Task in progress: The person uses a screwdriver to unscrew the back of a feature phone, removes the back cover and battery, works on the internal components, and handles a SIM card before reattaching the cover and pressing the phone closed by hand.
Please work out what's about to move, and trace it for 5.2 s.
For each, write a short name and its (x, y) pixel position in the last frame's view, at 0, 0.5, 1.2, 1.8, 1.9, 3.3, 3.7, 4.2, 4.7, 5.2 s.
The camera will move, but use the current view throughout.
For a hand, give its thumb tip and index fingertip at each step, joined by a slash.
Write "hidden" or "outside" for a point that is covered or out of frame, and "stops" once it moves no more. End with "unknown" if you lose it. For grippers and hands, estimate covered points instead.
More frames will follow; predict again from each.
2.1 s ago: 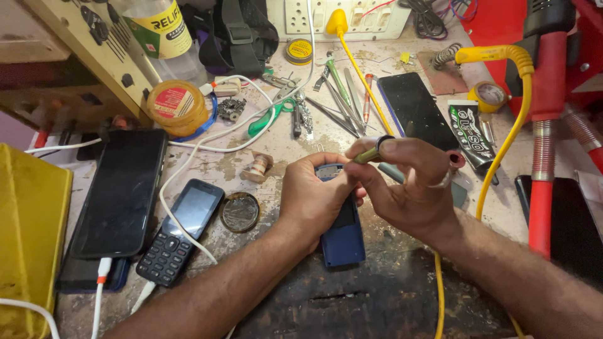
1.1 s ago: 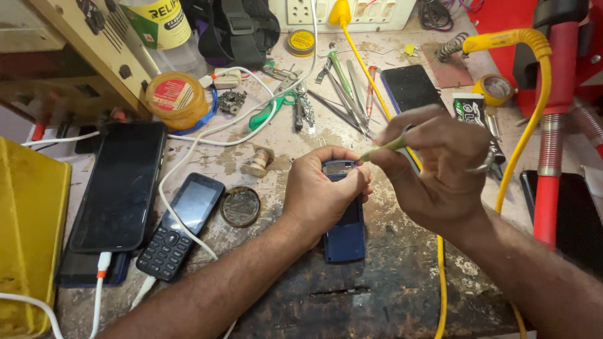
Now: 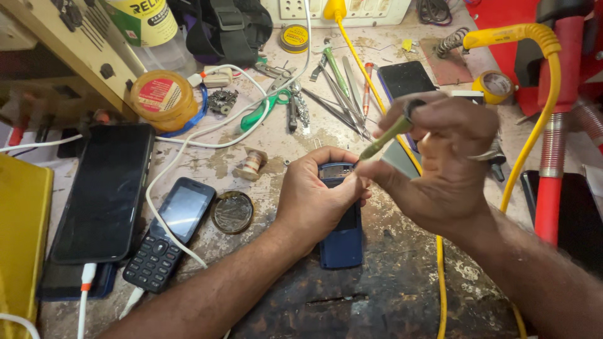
blue feature phone: (342, 218) (342, 216) (342, 213) (343, 214) (342, 214) (348, 216) (347, 214) (346, 220) (344, 232) (345, 229)
green precision screwdriver: (386, 137) (379, 139) (395, 124) (372, 141) (367, 144) (353, 147) (349, 146) (349, 149) (345, 128) (378, 110)
left hand: (367, 172)/(361, 169) (368, 175)/(362, 166) (364, 168)/(349, 135) (370, 172)/(352, 132) (367, 174)/(352, 131) (365, 175)/(342, 133) (364, 174)/(342, 125) (366, 176)/(346, 129) (370, 194)/(347, 134) (371, 193)/(356, 143)
right hand: (369, 173)/(423, 116) (372, 161)/(411, 110) (379, 143)/(431, 91) (365, 160)/(413, 121) (362, 161)/(408, 120) (334, 170)/(372, 134) (337, 168)/(373, 129) (339, 169)/(373, 134) (340, 159)/(352, 143) (341, 156)/(347, 139)

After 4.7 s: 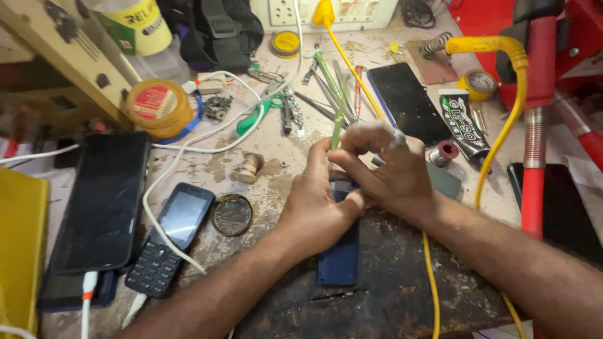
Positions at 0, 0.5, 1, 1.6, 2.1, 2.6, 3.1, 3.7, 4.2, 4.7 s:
blue feature phone: (341, 232) (342, 229) (310, 228) (319, 217) (297, 153) (314, 166) (341, 172) (319, 200) stops
green precision screwdriver: (337, 130) (369, 111) (384, 104) (394, 121) (410, 74) (415, 92) (418, 93) (389, 138) (387, 150) (367, 152)
left hand: (365, 193)/(339, 136) (365, 192)/(349, 144) (358, 208)/(332, 143) (352, 232)/(320, 174) (287, 105)/(333, 115) (306, 122)/(352, 131) (363, 192)/(359, 156) (344, 230)/(343, 175) (344, 231)/(345, 175) (344, 226)/(340, 178)
right hand: (334, 160)/(345, 144) (335, 157)/(340, 140) (363, 130)/(353, 105) (380, 132)/(358, 96) (421, 81)/(430, 53) (423, 76)/(441, 30) (421, 74)/(439, 27) (386, 138)/(416, 97) (386, 154)/(415, 115) (366, 154)/(384, 122)

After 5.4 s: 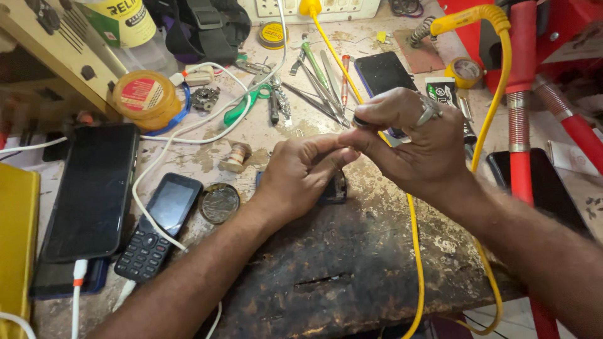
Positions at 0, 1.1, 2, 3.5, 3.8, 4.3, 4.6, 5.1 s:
green precision screwdriver: (356, 132) (364, 132) (359, 135) (356, 133) (357, 130) (340, 141) (344, 133) (348, 135)
left hand: (352, 155)/(356, 143) (360, 156)/(367, 137) (361, 151)/(358, 132) (324, 163)/(326, 101) (328, 165)/(332, 111) (318, 161)/(328, 105) (317, 162)/(322, 106) (329, 170)/(325, 101)
right hand: (347, 136)/(367, 117) (356, 137)/(377, 119) (357, 132)/(371, 112) (342, 152)/(363, 103) (341, 159)/(361, 101) (344, 154)/(348, 110) (345, 146)/(346, 104) (340, 152)/(345, 103)

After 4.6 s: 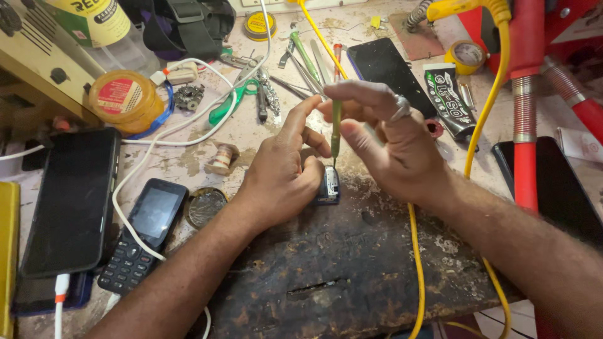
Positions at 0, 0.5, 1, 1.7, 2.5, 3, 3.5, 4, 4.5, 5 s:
blue feature phone: (294, 185) (295, 185) (294, 185) (292, 183) (289, 156) (288, 156) (264, 115) (270, 107) (284, 112) (281, 121)
green precision screwdriver: (336, 127) (341, 130) (341, 134) (344, 122) (377, 84) (374, 97) (352, 134) (351, 100) (409, 67) (388, 143)
left hand: (311, 159)/(314, 99) (324, 167)/(316, 93) (322, 211)/(312, 136) (309, 210)/(309, 130) (296, 138)/(297, 135) (297, 133)/(289, 139) (256, 84)/(270, 107) (271, 89)/(290, 95) (259, 98)/(293, 87) (257, 104)/(293, 93)
right hand: (339, 140)/(337, 96) (334, 148)/(336, 96) (337, 149)/(337, 100) (335, 148)/(339, 86) (361, 99)/(395, 39) (370, 119)/(349, 101) (336, 147)/(342, 135) (339, 109)/(339, 102) (408, 73)/(423, 35) (363, 158)/(426, 102)

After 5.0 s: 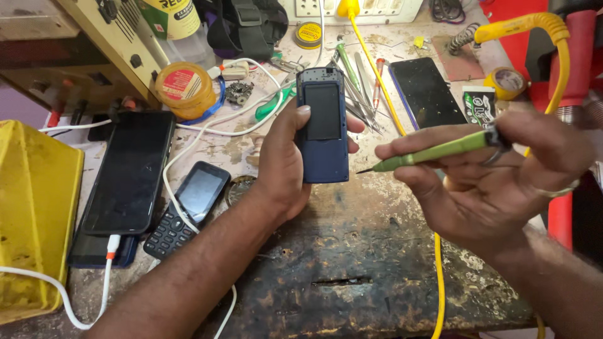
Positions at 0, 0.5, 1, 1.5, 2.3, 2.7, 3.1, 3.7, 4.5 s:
blue feature phone: (322, 125) (323, 130) (336, 141) (340, 142) (342, 122) (350, 150) (325, 99) (289, 50) (310, 62)
green precision screwdriver: (435, 153) (394, 162) (387, 160) (397, 141) (468, 80) (446, 90) (439, 81) (421, 108) (421, 108)
left hand: (303, 107)/(336, 101) (305, 114)/(336, 109) (321, 122)/(340, 115) (325, 126)/(339, 116) (355, 136)/(338, 105) (343, 162)/(359, 138) (329, 118)/(326, 86) (293, 73)/(273, 68) (310, 86)/(301, 58)
right hand: (402, 167)/(476, 120) (375, 179)/(409, 138) (371, 178)/(401, 118) (380, 165)/(435, 88) (445, 83)/(447, 79) (427, 97)/(425, 90) (422, 101)/(455, 54) (367, 156)/(378, 138) (351, 124)/(352, 120)

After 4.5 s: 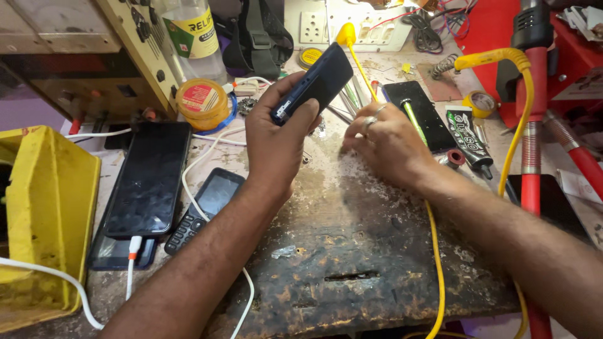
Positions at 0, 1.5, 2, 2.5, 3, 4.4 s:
blue feature phone: (313, 84) (343, 138) (343, 142) (352, 139) (353, 145) (346, 150)
left hand: (314, 104)/(305, 79) (353, 146)/(321, 93) (354, 146)/(322, 97) (361, 181)/(320, 95) (361, 192)/(328, 101) (355, 177)/(317, 101)
right hand: (347, 139)/(347, 136) (373, 179)/(366, 155) (372, 177)/(366, 163) (372, 183)/(378, 142) (380, 184)/(371, 159) (360, 196)/(375, 161)

